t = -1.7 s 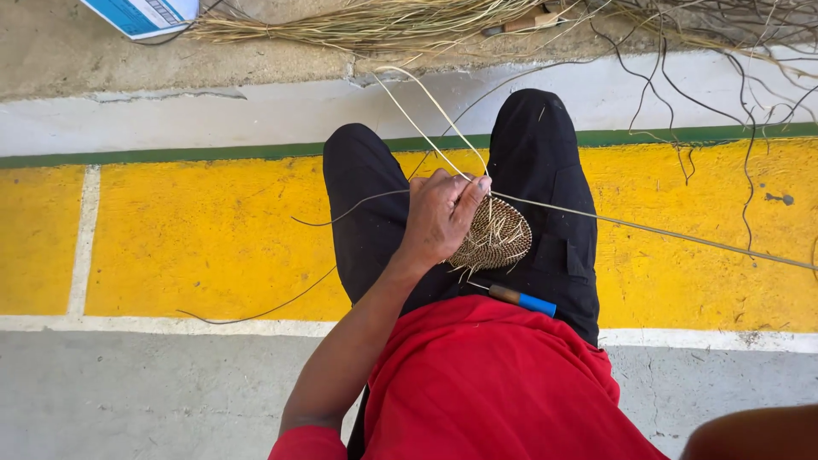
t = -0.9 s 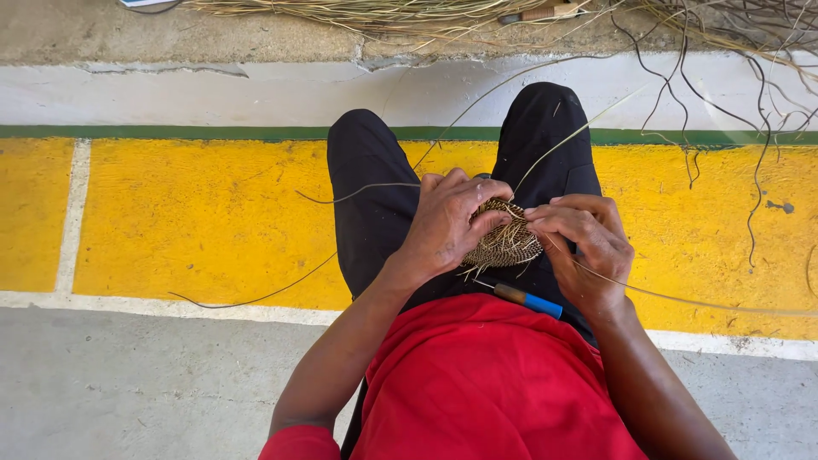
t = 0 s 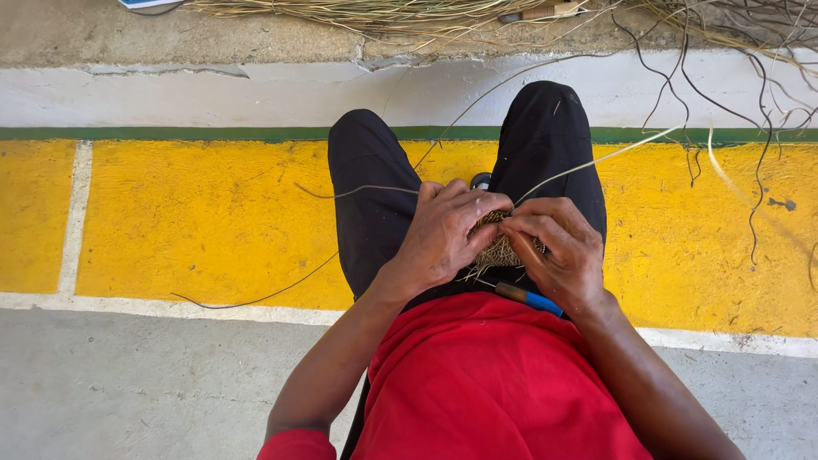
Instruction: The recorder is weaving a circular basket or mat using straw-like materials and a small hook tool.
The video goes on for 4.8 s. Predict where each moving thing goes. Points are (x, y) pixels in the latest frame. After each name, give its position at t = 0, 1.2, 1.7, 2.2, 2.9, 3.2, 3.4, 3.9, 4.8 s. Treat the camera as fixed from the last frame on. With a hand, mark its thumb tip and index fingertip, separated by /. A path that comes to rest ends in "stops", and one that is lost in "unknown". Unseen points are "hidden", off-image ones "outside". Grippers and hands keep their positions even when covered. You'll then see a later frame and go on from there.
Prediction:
small round woven mat: (498, 241) (514, 267) (515, 274) (510, 250) (501, 244) (495, 246) (505, 245) (506, 244) (521, 244)
long pale straw strand: (582, 166) (524, 182) (528, 188) (539, 159) (555, 141) (525, 154) (547, 180) (569, 125) (525, 278)
left hand: (500, 235)/(510, 202) (496, 274)/(502, 269) (487, 258)/(504, 254) (487, 230)/(510, 217) (485, 225)/(510, 203) (489, 224)/(511, 192) (484, 230)/(506, 218) (488, 231)/(514, 218) (495, 231)/(528, 221)
right hand: (505, 232)/(509, 222) (531, 129)/(529, 138) (568, 96)/(559, 115) (668, 45)/(708, 27) (523, 246)/(528, 240) (519, 237)/(522, 229) (596, 192)/(595, 182) (546, 220)/(545, 222) (515, 182)/(520, 193)

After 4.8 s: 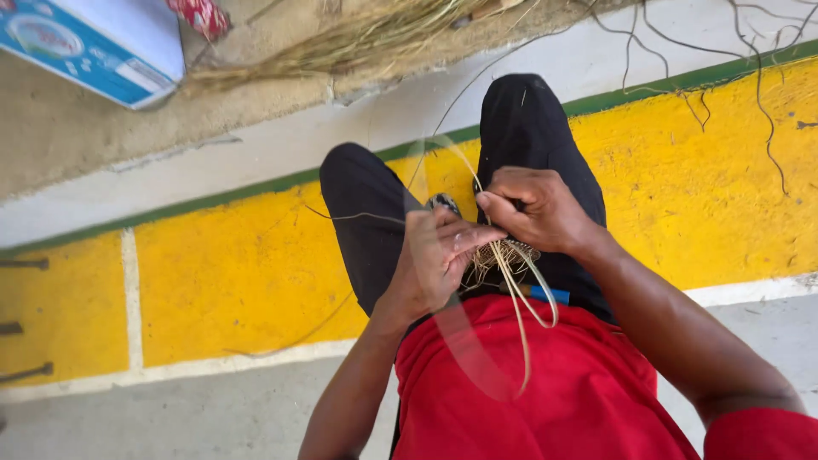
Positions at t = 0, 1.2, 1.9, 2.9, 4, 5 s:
small round woven mat: (498, 257) (497, 265) (502, 285) (496, 258) (481, 267) (501, 274)
long pale straw strand: (511, 287) (521, 229) (496, 229) (488, 204) (481, 176) (506, 165)
left hand: (472, 249)/(499, 234) (478, 247)/(487, 232) (480, 279)/(507, 269) (486, 238)/(508, 225) (476, 245)/(475, 234) (483, 266)/(494, 259)
right hand: (479, 199)/(489, 206) (570, 181)/(566, 197) (494, 179)/(492, 179) (597, 49)/(644, 17) (512, 258)/(507, 236) (496, 200)/(492, 204)

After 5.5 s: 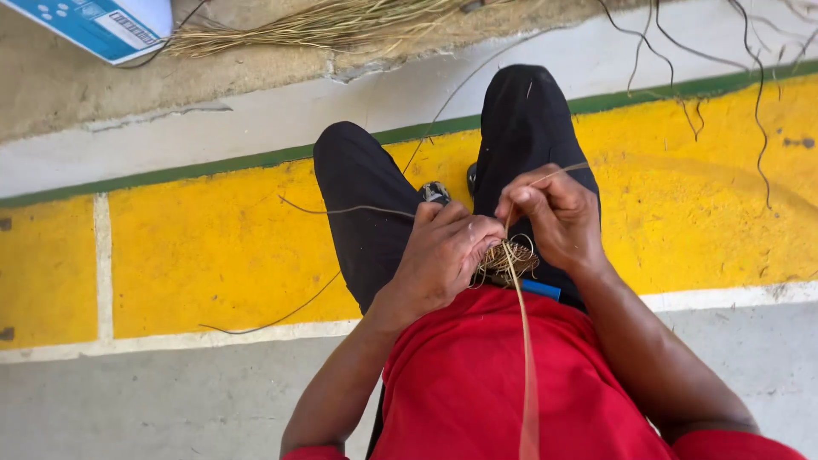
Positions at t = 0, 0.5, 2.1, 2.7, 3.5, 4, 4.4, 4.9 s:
small round woven mat: (504, 259) (501, 259) (500, 243) (494, 246) (505, 256) (506, 259) (515, 267) (514, 254)
long pale straw strand: (514, 268) (534, 228) (500, 156) (500, 134) (500, 188) (496, 181) (517, 205) (545, 199)
left hand: (493, 245)/(498, 240) (489, 244)/(504, 234) (488, 228)/(515, 214) (490, 220)/(500, 197) (494, 241)/(499, 233) (490, 240)/(499, 237) (505, 254)/(509, 244) (493, 242)/(509, 232)
right hand: (517, 188)/(510, 189) (605, 198)/(594, 196) (594, 25)/outside (527, 242)/(531, 239) (503, 197)/(490, 179) (531, 88)/(507, 85) (534, 126)/(526, 131) (528, 172)/(515, 178)

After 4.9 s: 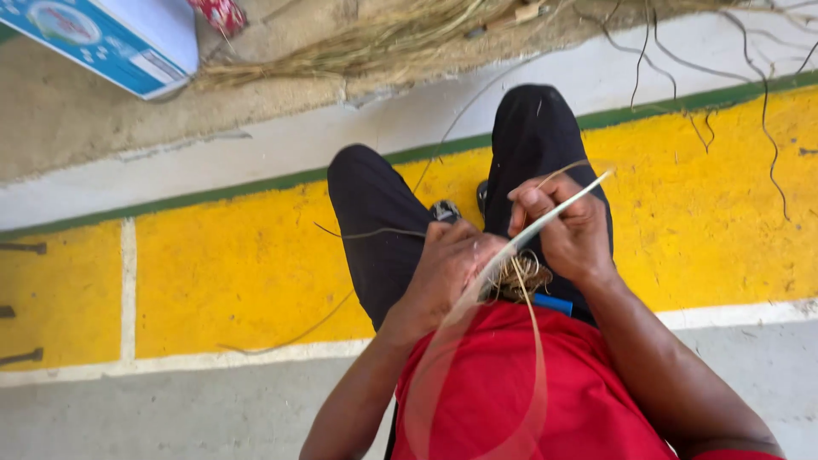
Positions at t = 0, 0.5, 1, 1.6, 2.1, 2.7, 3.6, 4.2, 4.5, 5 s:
small round woven mat: (515, 273) (511, 272) (506, 283) (511, 282) (510, 272) (496, 264) (508, 274) (509, 274) (511, 286) (509, 275)
long pale straw strand: (543, 220) (536, 232) (522, 312) (517, 236) (508, 206) (496, 160) (495, 173) (505, 259) (500, 213) (515, 186)
left hand: (495, 262)/(509, 252) (491, 259)/(509, 244) (486, 273)/(509, 260) (496, 270)/(519, 260) (498, 253)/(515, 242) (493, 237)/(505, 209) (492, 261)/(496, 251) (490, 263)/(498, 253) (495, 272)/(500, 263) (484, 260)/(499, 243)
right hand: (525, 195)/(514, 201) (589, 208)/(570, 186) (501, 245)/(497, 246) (525, 209)/(518, 211) unknown

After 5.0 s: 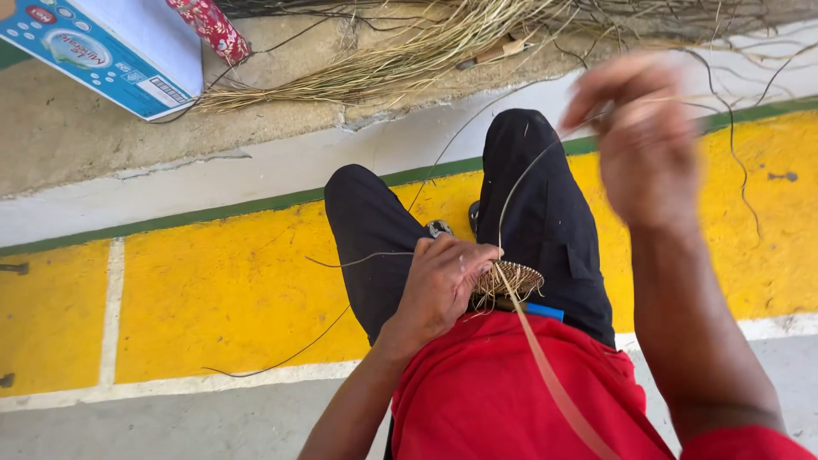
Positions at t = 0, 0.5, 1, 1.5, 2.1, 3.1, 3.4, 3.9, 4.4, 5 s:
small round woven mat: (506, 280) (506, 287) (508, 284) (503, 265) (497, 268) (491, 274) (491, 280) (506, 284) (511, 281) (503, 283)
long pale straw strand: (511, 192) (489, 242) (504, 241) (519, 174) (490, 163) (490, 160) (484, 169) (517, 186) (501, 236) (524, 207)
left hand: (481, 266)/(496, 249) (477, 280)/(506, 258) (491, 277)/(515, 261) (478, 247)/(501, 228) (493, 257)/(502, 228) (485, 255)/(482, 246) (481, 266)/(478, 258) (497, 283)/(498, 275) (494, 270)/(499, 265) (482, 269)/(499, 251)
right hand: (600, 115)/(576, 121) (488, 212)/(484, 210) (506, 202)/(502, 213) (612, 8)/outside (514, 255)/(517, 249) (500, 259)/(502, 254) (508, 268)/(509, 252) (545, 35)/(553, 64) (496, 181)/(492, 195) (616, 145)/(592, 111)

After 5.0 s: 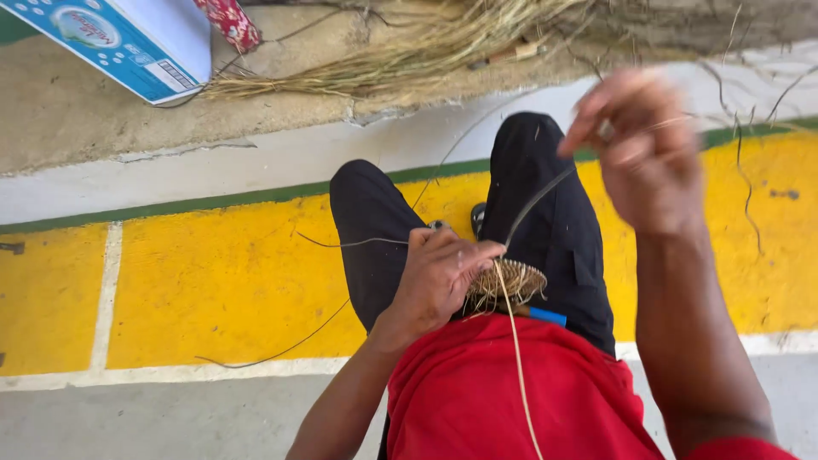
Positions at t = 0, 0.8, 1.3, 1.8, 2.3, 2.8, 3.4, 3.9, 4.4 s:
small round woven mat: (506, 280) (506, 290) (515, 286) (508, 271) (494, 269) (503, 271) (511, 272) (517, 290) (518, 273)
long pale straw strand: (530, 204) (515, 329) (502, 258) (504, 170) (502, 165) (497, 170) (498, 195) (494, 226) (508, 252)
left hand: (485, 265)/(503, 247) (484, 280)/(513, 267) (491, 282)/(512, 267) (482, 258)/(508, 238) (483, 252)/(500, 219) (480, 256)/(497, 236) (484, 260)/(510, 244) (483, 276)/(513, 267) (497, 261)/(515, 249)
right hand: (631, 143)/(606, 105) (500, 253)/(500, 255) (488, 222)/(515, 235) (579, 17)/(591, 4) (518, 269)/(520, 258) (533, 258)/(525, 227) (496, 78)/(507, 106) (493, 158)/(514, 175) (500, 204)/(501, 219)

